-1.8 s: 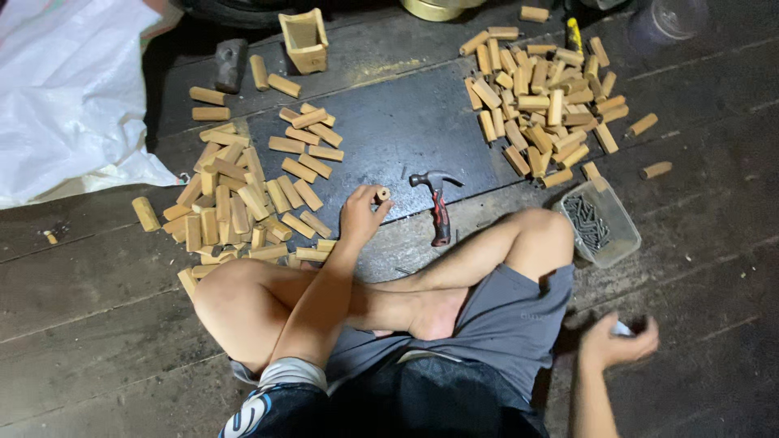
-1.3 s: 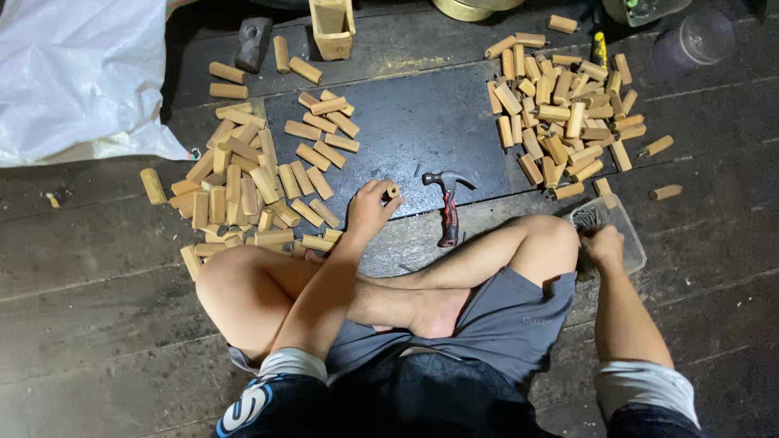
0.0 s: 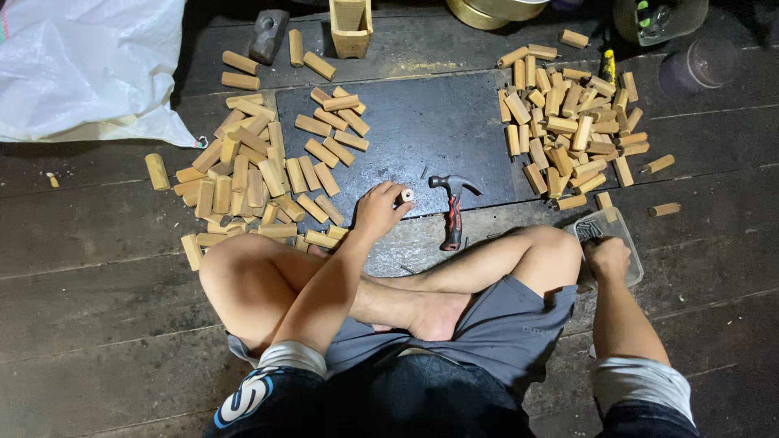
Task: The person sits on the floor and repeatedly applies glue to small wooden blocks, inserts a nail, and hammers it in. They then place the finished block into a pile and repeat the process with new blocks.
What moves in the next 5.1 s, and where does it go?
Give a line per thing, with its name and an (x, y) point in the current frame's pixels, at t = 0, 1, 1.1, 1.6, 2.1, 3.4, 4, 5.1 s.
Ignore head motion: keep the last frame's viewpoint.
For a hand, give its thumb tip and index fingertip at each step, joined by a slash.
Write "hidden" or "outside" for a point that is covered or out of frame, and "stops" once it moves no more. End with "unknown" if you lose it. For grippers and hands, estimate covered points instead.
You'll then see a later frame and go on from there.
claw hammer with red and black handle: (454, 207) (454, 207) (454, 207) (454, 207) (454, 207) (451, 194) (425, 216) (479, 190)
metal nail: hidden (421, 199) (418, 199) (415, 196) hidden (406, 190) hidden (403, 190)
right hand: (590, 248)/(599, 248) (443, 203)/(430, 198) (432, 203)/(420, 200) (423, 196)/(419, 193) (418, 198)/(414, 196) (450, 218)/(470, 190) (423, 246)/(492, 185) (564, 198)/(529, 170)

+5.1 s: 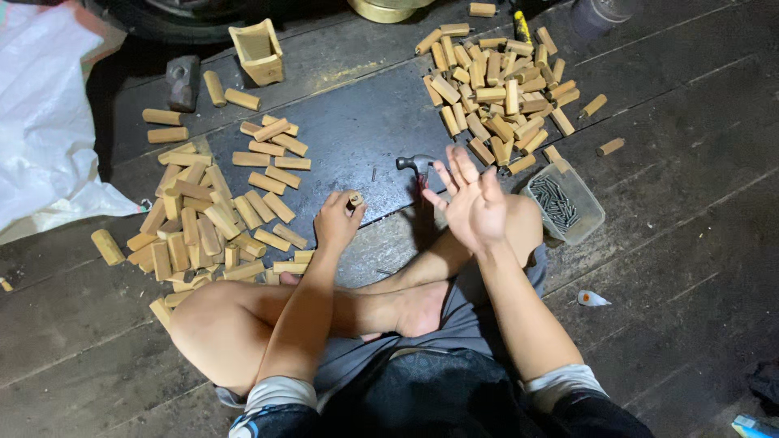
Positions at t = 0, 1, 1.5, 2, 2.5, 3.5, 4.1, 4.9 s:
claw hammer with red and black handle: (421, 176) (421, 176) (421, 176) (427, 175) (371, 211) (430, 201) (370, 204) (362, 200)
small wooden block: (354, 200) (354, 199) (351, 201) (354, 199) (354, 205) (339, 194) (346, 201) (346, 201)
metal nail: (355, 197) (355, 197) (353, 198) (356, 197) (351, 195) (340, 190) hidden hidden
left hand: (362, 210)/(355, 195) (362, 208)/(354, 196) (361, 210)/(349, 188) (361, 209)/(354, 195) (358, 213)/(357, 195) (352, 197)/(341, 184) (358, 202)/(350, 189) (350, 206)/(343, 194)
right hand: (494, 165)/(458, 146) (489, 192)/(441, 202) (393, 224)/(418, 166) (418, 196)/(431, 178) (385, 229)/(377, 211) (433, 225)/(440, 199) (382, 227)/(378, 207) (373, 222)/(367, 201)

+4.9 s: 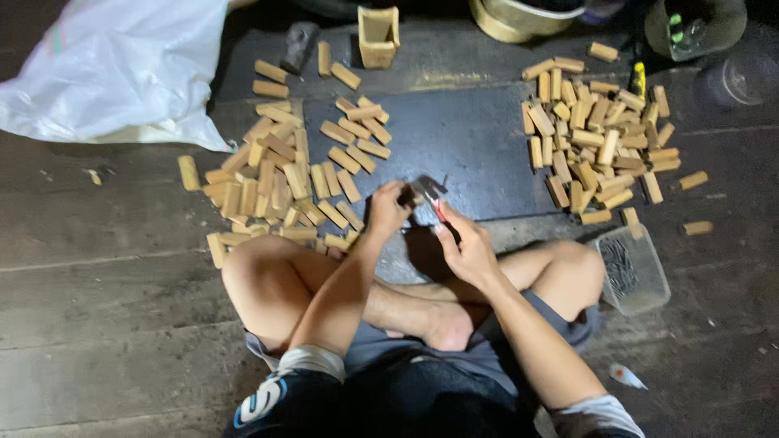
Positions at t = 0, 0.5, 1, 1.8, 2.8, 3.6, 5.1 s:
claw hammer with red and black handle: (436, 202) (433, 209) (442, 208) (496, 197) stops
small wooden block: (410, 197) (408, 201) (412, 198) (441, 209) hidden hidden hidden
small wooden block: hidden hidden hidden hidden hidden (403, 185) (411, 205)
left hand: (413, 203)/(410, 190) (418, 207)/(416, 194) (418, 202)/(414, 192) (444, 217)/(443, 176) (364, 189)/(345, 175) (407, 191)/(405, 174) (422, 211)/(407, 204)
right hand: (438, 226)/(439, 205) (437, 231)/(435, 211) (443, 227)/(442, 214) (446, 214)/(446, 202) (605, 264)/(613, 263) (617, 255)/(623, 254) (627, 373)/(640, 385)

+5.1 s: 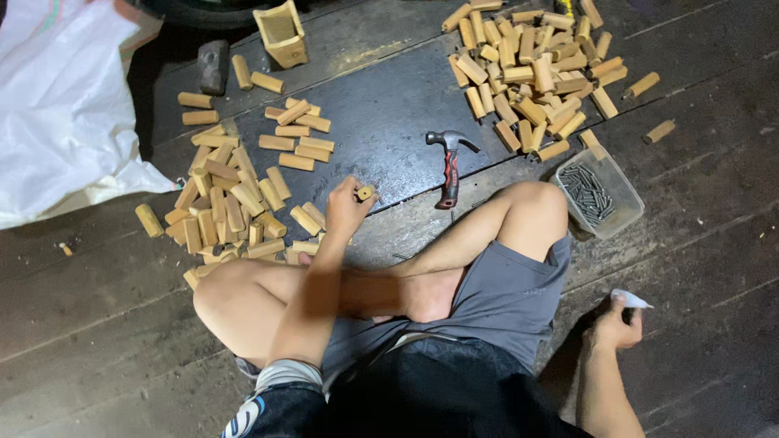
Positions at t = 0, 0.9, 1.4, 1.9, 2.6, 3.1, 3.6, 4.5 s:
small white glue bottle: (629, 299) (654, 289) (510, 170) (387, 194) (381, 196) (381, 196) (384, 196) (470, 178)
right hand: (622, 295)/(638, 303) (642, 279)/(647, 282) (497, 181)/(506, 170) (393, 200)/(389, 188) (390, 204)/(385, 193) (391, 203)/(385, 194) (393, 203)/(387, 196) (459, 180)/(470, 171)

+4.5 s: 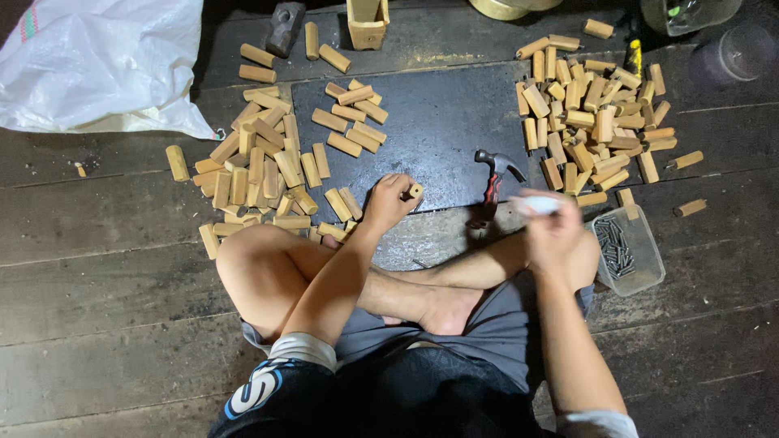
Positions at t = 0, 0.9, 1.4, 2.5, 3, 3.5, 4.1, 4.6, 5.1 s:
small white glue bottle: (536, 204) (623, 330) (613, 324) (440, 194) (440, 194) (445, 194) (650, 339) (633, 348) (633, 348)
left hand: (416, 198)/(411, 189) (422, 191)/(410, 191) (418, 197)/(409, 194) (409, 182)/(420, 173) (408, 183)/(419, 175) (409, 185)/(418, 174) (409, 186)/(412, 175) (407, 188)/(404, 176) (411, 192)/(405, 179)
right hand: (518, 203)/(533, 197) (613, 352)/(635, 363) (603, 307)/(623, 322) (434, 202)/(437, 189) (435, 203)/(439, 191) (438, 201)/(440, 188) (649, 331)/(660, 342) (613, 312)/(635, 319) (429, 217)/(422, 213)

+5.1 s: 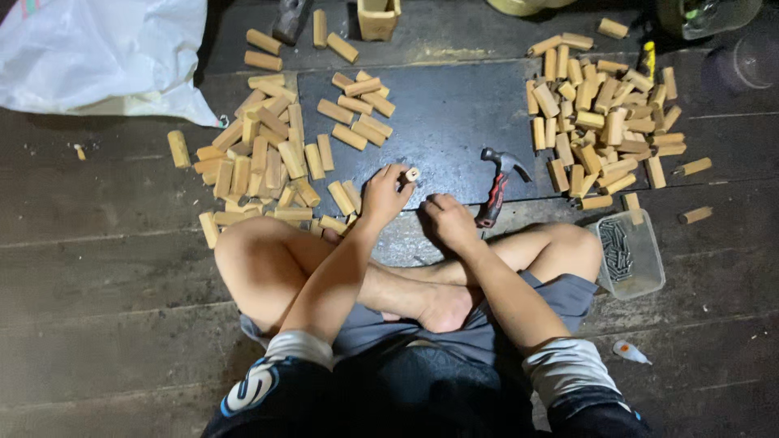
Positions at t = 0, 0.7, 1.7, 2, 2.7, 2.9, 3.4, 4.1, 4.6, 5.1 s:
claw hammer with red and black handle: (499, 183) (499, 183) (499, 183) (496, 172) (489, 176) (451, 181) (455, 171) (448, 177) (448, 184) (468, 174)
metal nail: hidden (424, 172) (421, 171) (428, 156) hidden hidden hidden hidden hidden hidden
left hand: (412, 186)/(406, 172) (414, 187)/(413, 173) (414, 185)/(414, 168) (408, 175)/(409, 157) (424, 177)/(423, 161) (412, 180)/(419, 166) stops
right hand: (429, 212)/(423, 207) (428, 174)/(428, 169) (428, 186)/(434, 163) (476, 196)/(501, 175) (492, 199)/(499, 179) (449, 206)/(451, 189) (455, 194)/(458, 173) (449, 204)/(451, 186) (449, 208)/(450, 190) (465, 197)/(469, 179)

